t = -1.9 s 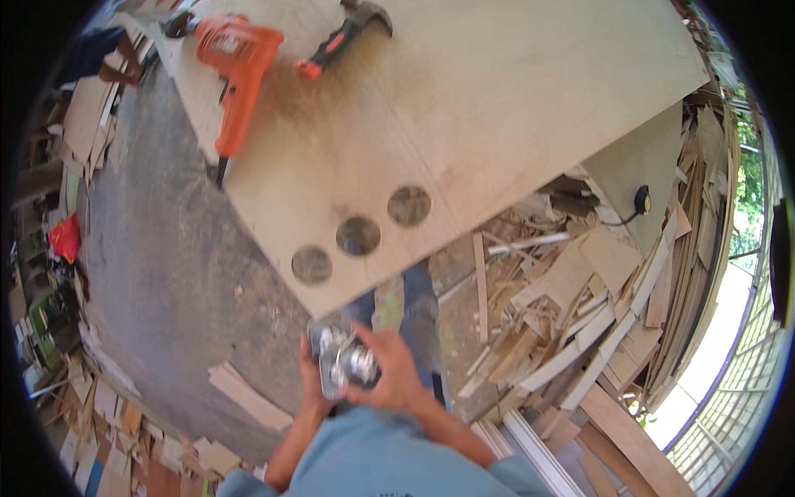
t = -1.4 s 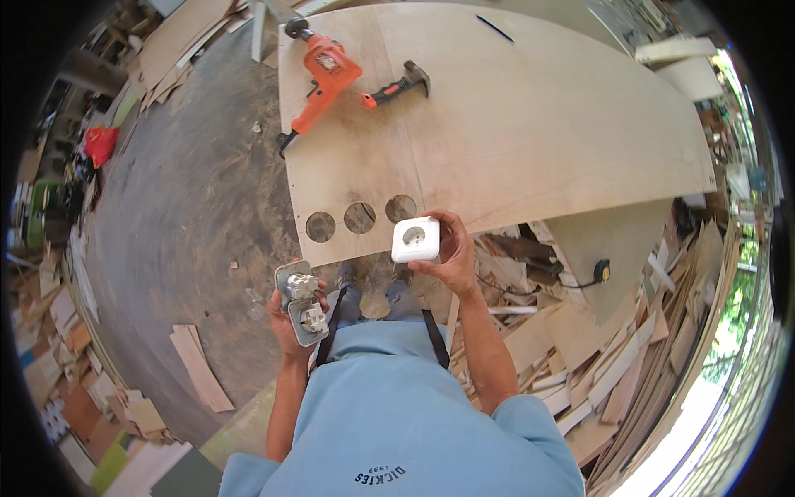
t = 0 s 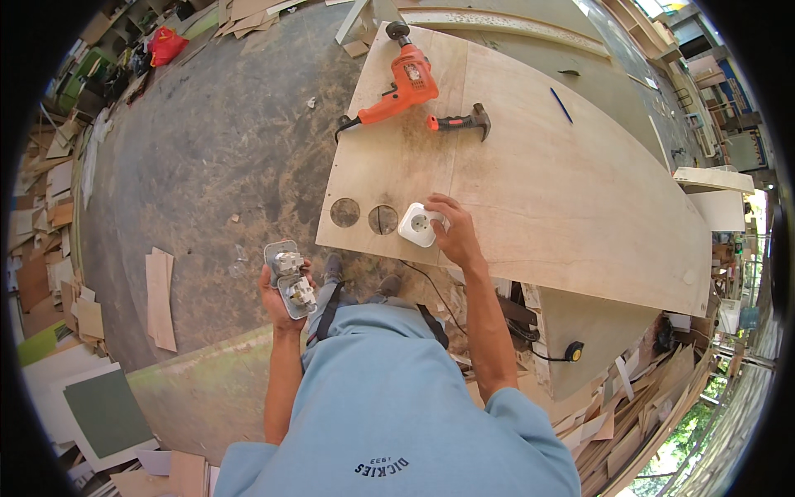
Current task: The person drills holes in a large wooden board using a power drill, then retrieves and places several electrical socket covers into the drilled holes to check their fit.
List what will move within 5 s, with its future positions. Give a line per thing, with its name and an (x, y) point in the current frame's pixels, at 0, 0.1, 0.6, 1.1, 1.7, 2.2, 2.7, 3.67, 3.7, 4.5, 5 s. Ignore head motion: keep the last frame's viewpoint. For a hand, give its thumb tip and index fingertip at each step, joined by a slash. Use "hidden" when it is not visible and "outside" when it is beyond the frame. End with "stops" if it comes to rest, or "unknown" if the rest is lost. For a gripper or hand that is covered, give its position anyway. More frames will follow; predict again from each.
white square electrical socket: (284, 261) (285, 259) (293, 250) (312, 231) (383, 215) (377, 214) (381, 222) stops
white square electrical socket: (298, 296) (299, 294) (304, 287) (314, 249) hidden hidden hidden (317, 238) (315, 238) (355, 203) (347, 211)
left hand: (263, 265)/(287, 242) (262, 264)/(287, 242) (270, 253)/(294, 231) (309, 246)/(307, 218) (375, 238)/(392, 196) (366, 229)/(373, 177) (365, 247)/(363, 206) (356, 219)/(353, 188) (353, 213)/(349, 185) (349, 186)/(344, 174) (339, 235)/(357, 191)
right hand: (430, 221)/(429, 204) (428, 232)/(438, 204) (413, 249)/(417, 206) (413, 247)/(427, 212) (409, 245)/(427, 210) (387, 240)/(382, 194) (398, 239)/(388, 194) (398, 243)/(399, 204) (398, 243)/(399, 205) (349, 230)/(369, 189) (353, 239)/(364, 212)

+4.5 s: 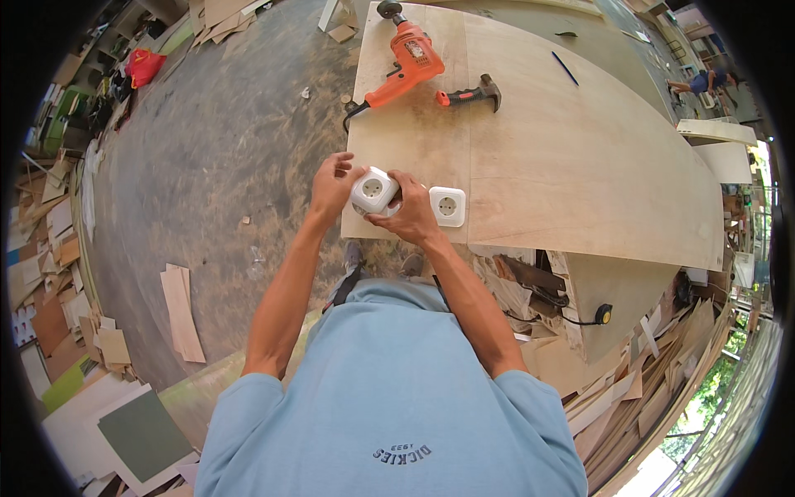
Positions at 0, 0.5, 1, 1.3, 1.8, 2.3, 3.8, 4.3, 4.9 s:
white square electrical socket: (373, 190) (365, 198) (364, 196) (362, 197) (361, 197) (356, 198) stops
left hand: (364, 173)/(355, 162) (360, 225)/(372, 177) (357, 222)/(372, 175) (354, 221)/(372, 175) (360, 220)/(369, 170) (352, 221)/(364, 176) (361, 221)/(360, 174) (367, 215)/(355, 173) (369, 205)/(346, 171)
right hand: (371, 218)/(385, 173) (375, 227)/(384, 198) (416, 215)/(429, 195) (407, 219)/(418, 195) (379, 215)/(378, 189) (376, 202)/(372, 197) (384, 217)/(382, 189) (386, 217)/(388, 189) (375, 212)/(374, 186)

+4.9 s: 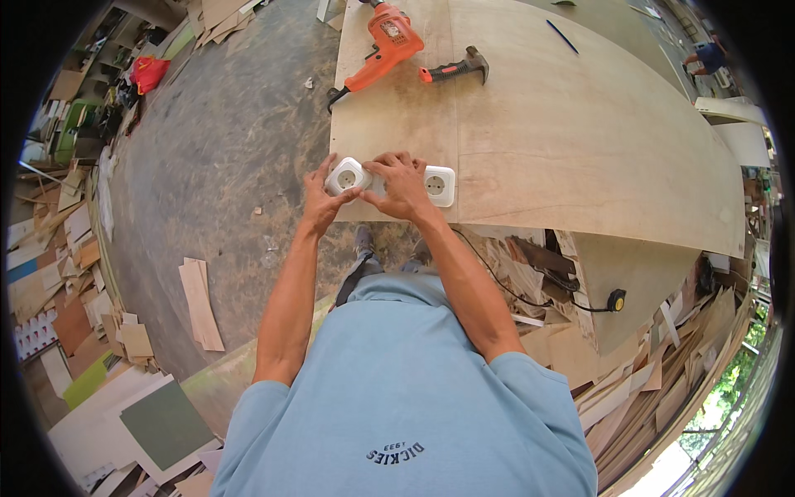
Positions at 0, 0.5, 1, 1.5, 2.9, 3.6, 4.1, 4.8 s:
left hand: (361, 188)/(339, 156) (366, 195)/(345, 160) (343, 210)/(360, 168) (360, 206)/(353, 166) (366, 207)/(370, 168) (371, 206)/(380, 169) (376, 204)/(375, 158) (353, 210)/(330, 145)
right hand: (367, 196)/(365, 169) (367, 187)/(367, 171) (401, 210)/(401, 169) (403, 208)/(401, 169) (441, 211)/(437, 172) (438, 208)/(433, 170) (434, 208)/(433, 169) (441, 210)/(442, 166)

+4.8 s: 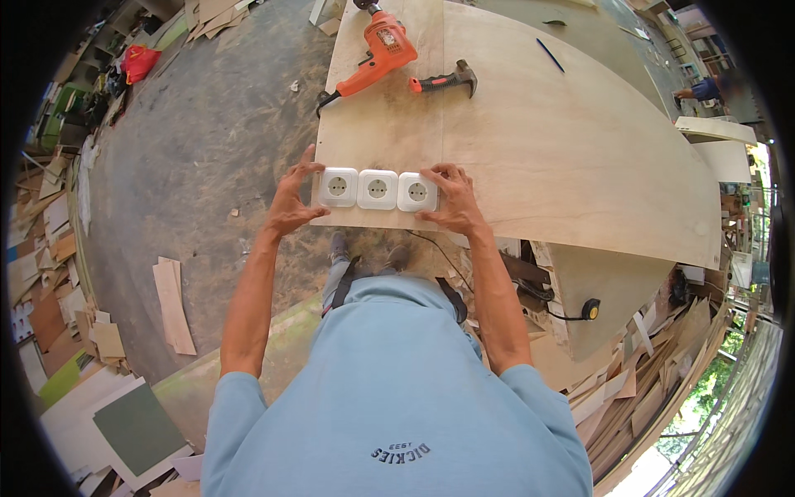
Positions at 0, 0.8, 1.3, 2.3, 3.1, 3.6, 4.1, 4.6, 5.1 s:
white square electrical socket: (338, 186) (338, 187) (336, 186) (339, 187) (339, 187) (339, 187) (339, 187) (349, 193) (351, 198)
left hand: (334, 215)/(315, 149) (336, 215)/(317, 149) (334, 213)/(319, 153) (351, 253)/(352, 238) (268, 270)/(282, 251) (240, 188)/(244, 182) (322, 187)/(339, 169) (344, 224)/(375, 191) (348, 226)/(361, 208)

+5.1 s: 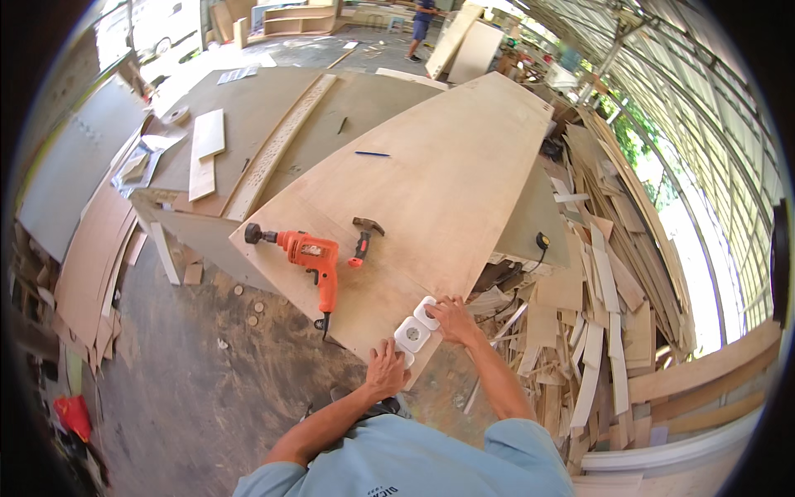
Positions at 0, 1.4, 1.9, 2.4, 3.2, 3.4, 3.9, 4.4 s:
white square electrical socket: (430, 312) (431, 315) (431, 308) (428, 309) (428, 307) (425, 306) (443, 287) (429, 306)
left hand: (405, 374)/(398, 358) (414, 374)/(410, 347) (409, 371)/(408, 349) (404, 362)/(401, 344) (403, 372)/(398, 344) stops
right hand: (439, 326)/(426, 308) (422, 299)/(433, 295) (416, 309)/(434, 300) (416, 308)/(433, 297) (416, 315)/(430, 291) (414, 310)/(432, 293) (434, 292)/(438, 282) (420, 319)/(442, 294)

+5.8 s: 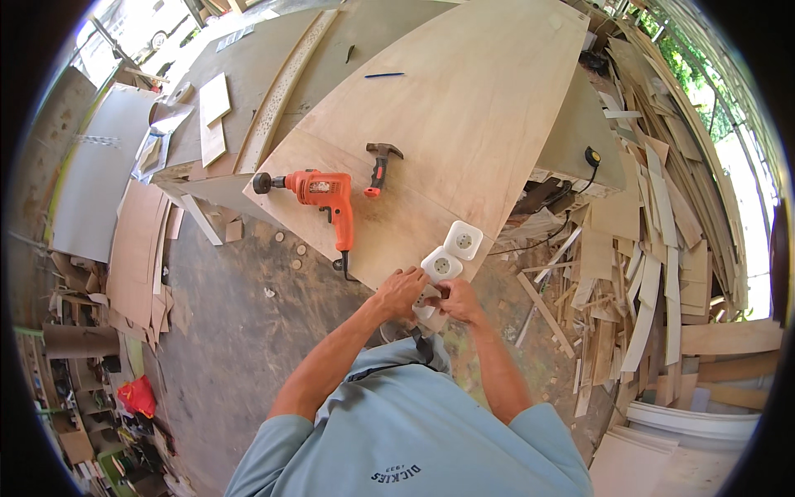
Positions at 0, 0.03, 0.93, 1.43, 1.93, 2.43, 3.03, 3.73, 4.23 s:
white square electrical socket: (422, 301) (422, 300) (431, 300) (430, 297) (425, 299) (415, 308) stops
left hand: (410, 319)/(424, 285) (411, 319)/(425, 285) (414, 317)/(433, 280) (417, 318)/(432, 283) (437, 312)/(422, 281) (429, 314)/(403, 295) (427, 310)/(404, 299) (427, 320)/(396, 299) (431, 314)/(398, 306)
right hand: (424, 301)/(432, 295) (425, 301)/(432, 294) (430, 294)/(439, 293) (429, 302)/(438, 299) (439, 305)/(441, 300) (446, 296)/(420, 270) (441, 294)/(418, 268) (433, 302)/(421, 291) (436, 308)/(422, 297)

